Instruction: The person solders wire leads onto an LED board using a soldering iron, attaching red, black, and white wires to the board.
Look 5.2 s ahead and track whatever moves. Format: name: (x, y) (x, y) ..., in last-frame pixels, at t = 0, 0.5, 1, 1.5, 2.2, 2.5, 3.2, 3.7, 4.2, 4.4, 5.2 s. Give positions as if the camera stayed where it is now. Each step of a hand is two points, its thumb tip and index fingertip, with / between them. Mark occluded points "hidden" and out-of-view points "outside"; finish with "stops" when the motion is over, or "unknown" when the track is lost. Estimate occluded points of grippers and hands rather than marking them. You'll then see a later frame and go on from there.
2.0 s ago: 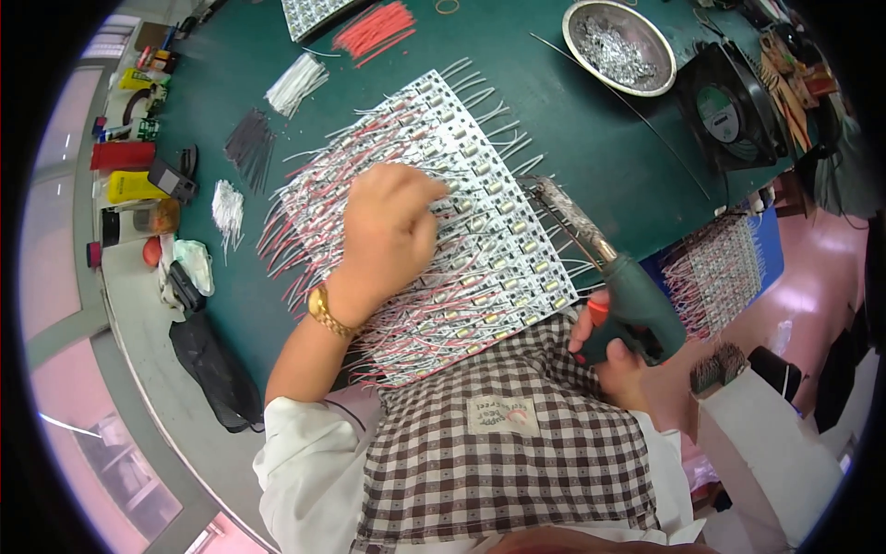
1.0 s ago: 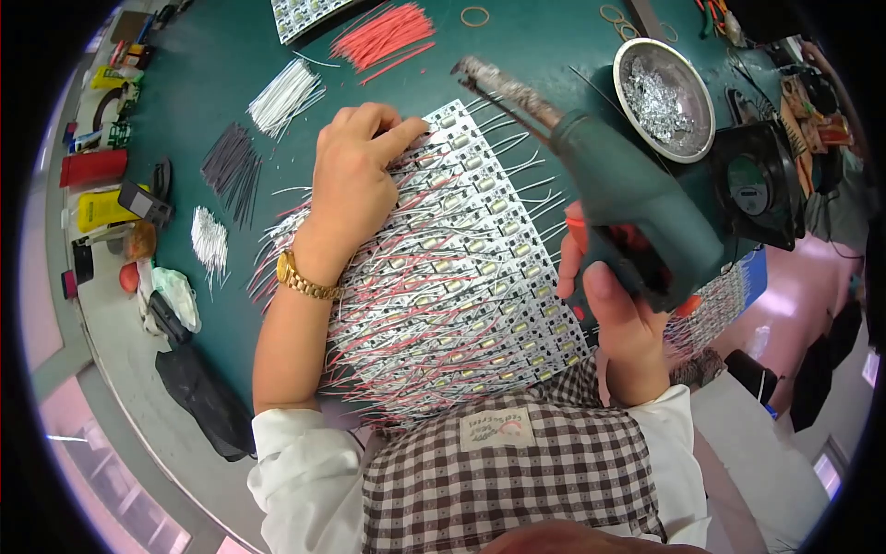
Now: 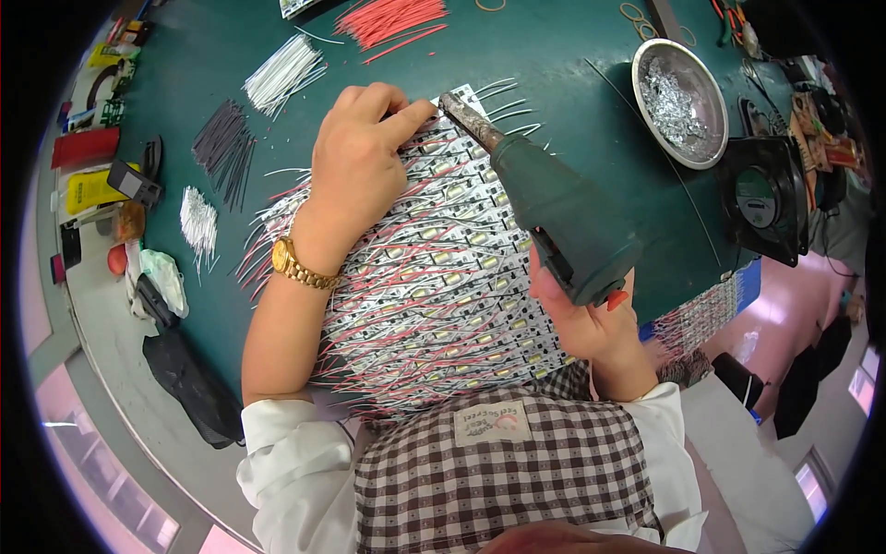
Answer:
green soldering gun: (545, 197) (627, 167) (610, 141) (583, 125) (634, 265) (597, 288) (597, 286) (579, 339) (571, 360) (570, 357) (571, 349)
small bunch of black wires: hidden hidden hidden hidden hidden (223, 141) (443, 235) (457, 261) (461, 261) (466, 257) (469, 252)
left hand: (390, 134)/(430, 111) (381, 133)/(423, 109) (341, 141)/(363, 112) (241, 159)/(241, 158) (222, 152)/(222, 150) (213, 148)/(211, 143) (459, 234)/(462, 227) (472, 260)/(473, 257) (475, 260)/(477, 254) stops
right hand: (528, 287)/(521, 242) (600, 247)/(578, 181) (591, 205)/(572, 164) (562, 173)/(551, 145) (614, 307)/(601, 272) (570, 333)/(568, 294) (577, 330)/(573, 281) (550, 375)/(557, 349) (545, 398)/(547, 370) (548, 401)/(551, 370) (549, 387)/(552, 358)

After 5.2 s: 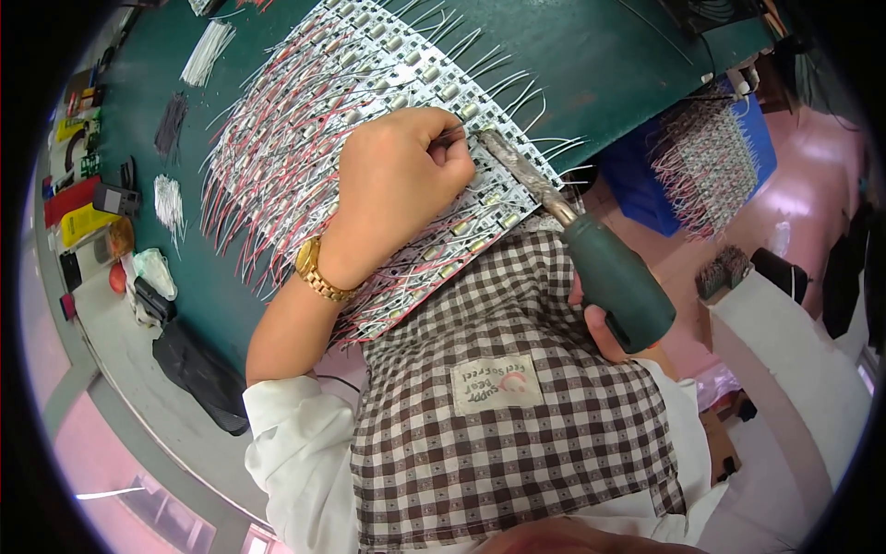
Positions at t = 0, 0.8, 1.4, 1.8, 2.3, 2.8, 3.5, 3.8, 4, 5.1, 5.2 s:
green soldering gun: (599, 256) (627, 235) (621, 278) (605, 279) (604, 279) (624, 265) (611, 259) (596, 264) (594, 263) (609, 257) (612, 255)
small bunch of black wires: (443, 144) (449, 158) (454, 169) (461, 169) (466, 165) (466, 162) (458, 157) (453, 161) (451, 161) hidden hidden
left hand: (456, 146)/(455, 141) (418, 130)/(423, 121) (468, 167)/(465, 165) (472, 167)/(469, 166) (477, 162)/(470, 159) (475, 162)/(468, 158) (473, 158)/(461, 155) (468, 159)/(462, 155) (465, 160)/(459, 156) (399, 142)/(383, 147) (353, 92)/(353, 106)
right hand: (574, 308)/(576, 269) (598, 297)/(594, 229) (582, 324)/(587, 294) (566, 315)/(573, 282) (576, 324)/(579, 304) (581, 315)/(587, 289) (595, 314)/(583, 268) (576, 318)/(575, 292) (575, 315)/(577, 287) (581, 299)/(585, 271) (589, 297)/(590, 281)

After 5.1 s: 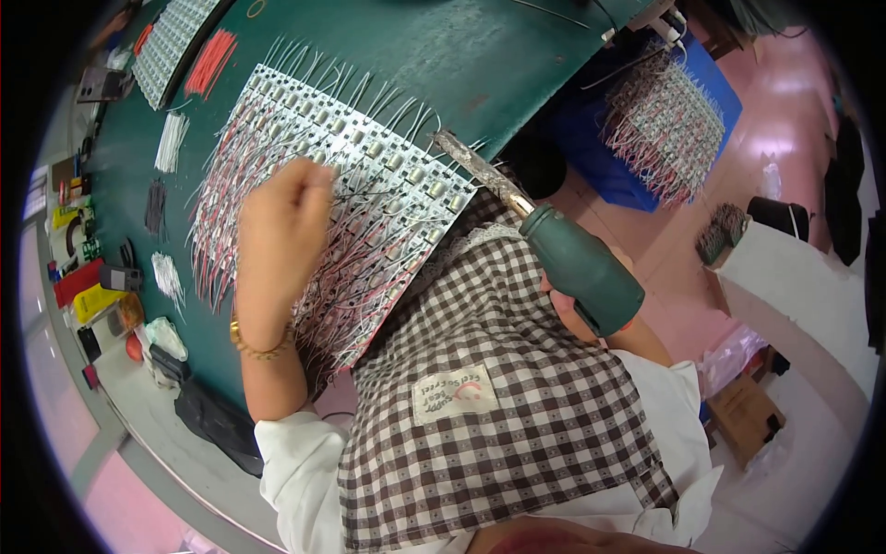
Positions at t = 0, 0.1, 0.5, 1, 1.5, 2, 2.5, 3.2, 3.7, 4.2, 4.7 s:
green soldering gun: (563, 249) (565, 247) (566, 249) (596, 283) (575, 286) (587, 287) (597, 262) (612, 282) (590, 296) (579, 297) (612, 295)
small bunch of black wires: hidden hidden (389, 218) (391, 212) (400, 213) (400, 214) (394, 215) (408, 222) (407, 222) (412, 230) (413, 232)
left hand: (338, 192)/(326, 199) (280, 163)/(286, 174) (407, 205)/(408, 197) (406, 205)/(405, 204) (414, 206)/(411, 207) (415, 205)/(412, 207) (406, 207)/(407, 199) (426, 216)/(424, 213) (423, 216)/(420, 216) (426, 220)/(422, 219) (426, 222)/(423, 223)
right hand: (545, 297)/(540, 269) (550, 294)/(548, 278) (546, 294)/(544, 264) (573, 316)/(558, 303) (554, 325)/(546, 306) (556, 317)/(555, 290) (569, 294)/(564, 269) (577, 313)/(569, 305) (570, 338)/(562, 315) (561, 337)/(554, 308) (571, 320)/(573, 302)

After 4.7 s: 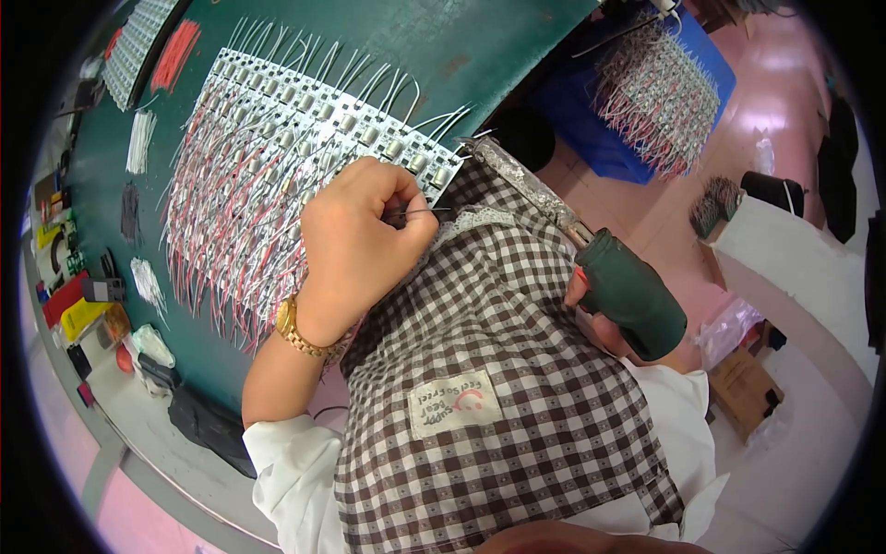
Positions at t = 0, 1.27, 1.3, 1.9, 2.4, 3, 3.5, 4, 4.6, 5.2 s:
green soldering gun: (616, 276) (654, 164) (657, 162) (603, 148) (585, 148) (562, 145) (542, 140) (541, 109) (493, 12) outside
small bunch of white wires: hidden hidden hidden hidden (130, 137) (149, 149) (160, 140) (154, 147) (142, 156) (189, 86)
left hand: (411, 201)/(407, 202) (129, 174)/(121, 178) (132, 163)/(124, 165) (133, 143)/(132, 138) (125, 151)/(126, 150) (132, 136)/(151, 142) (144, 129)/(158, 125) (137, 137)/(153, 128) (133, 153)/(138, 138) (203, 75)/(204, 75)
right hand: (573, 302)/(574, 283) (634, 237)/(610, 159) (631, 238)/(607, 157) (577, 207)/(570, 163) (561, 206)/(559, 166) (539, 204)/(543, 177) (520, 192)/(526, 166) (529, 168)/(515, 137) (496, 113)/(454, 71) (354, 46)/(334, 23)

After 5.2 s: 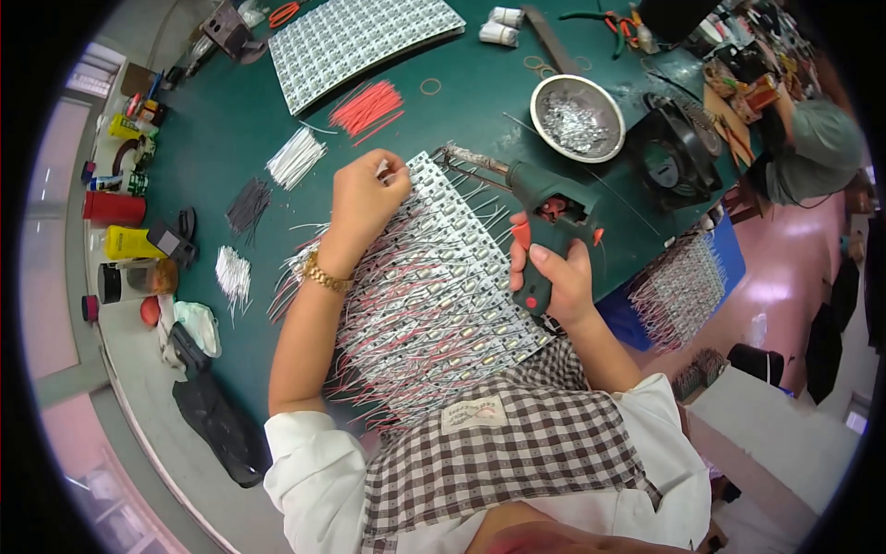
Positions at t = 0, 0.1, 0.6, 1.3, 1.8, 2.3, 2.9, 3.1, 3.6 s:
green soldering gun: (540, 193) (537, 193) (539, 173) (498, 211) (497, 211) (543, 208) (511, 230) stops
small bunch of white wires: (385, 170) (392, 179) (391, 189) stops
left hand: (401, 173)/(397, 170) (407, 179)/(403, 176) (403, 182)/(396, 182) (402, 184)/(397, 183) (401, 185)/(395, 184) (405, 187)/(399, 183) (413, 193)/(408, 193) stops
right hand: (532, 250)/(518, 219) (530, 248)/(514, 220) (525, 240)/(515, 200) (501, 268)/(498, 253) (499, 267)/(493, 246) (535, 264)/(522, 233) (516, 283)/(509, 261) stops

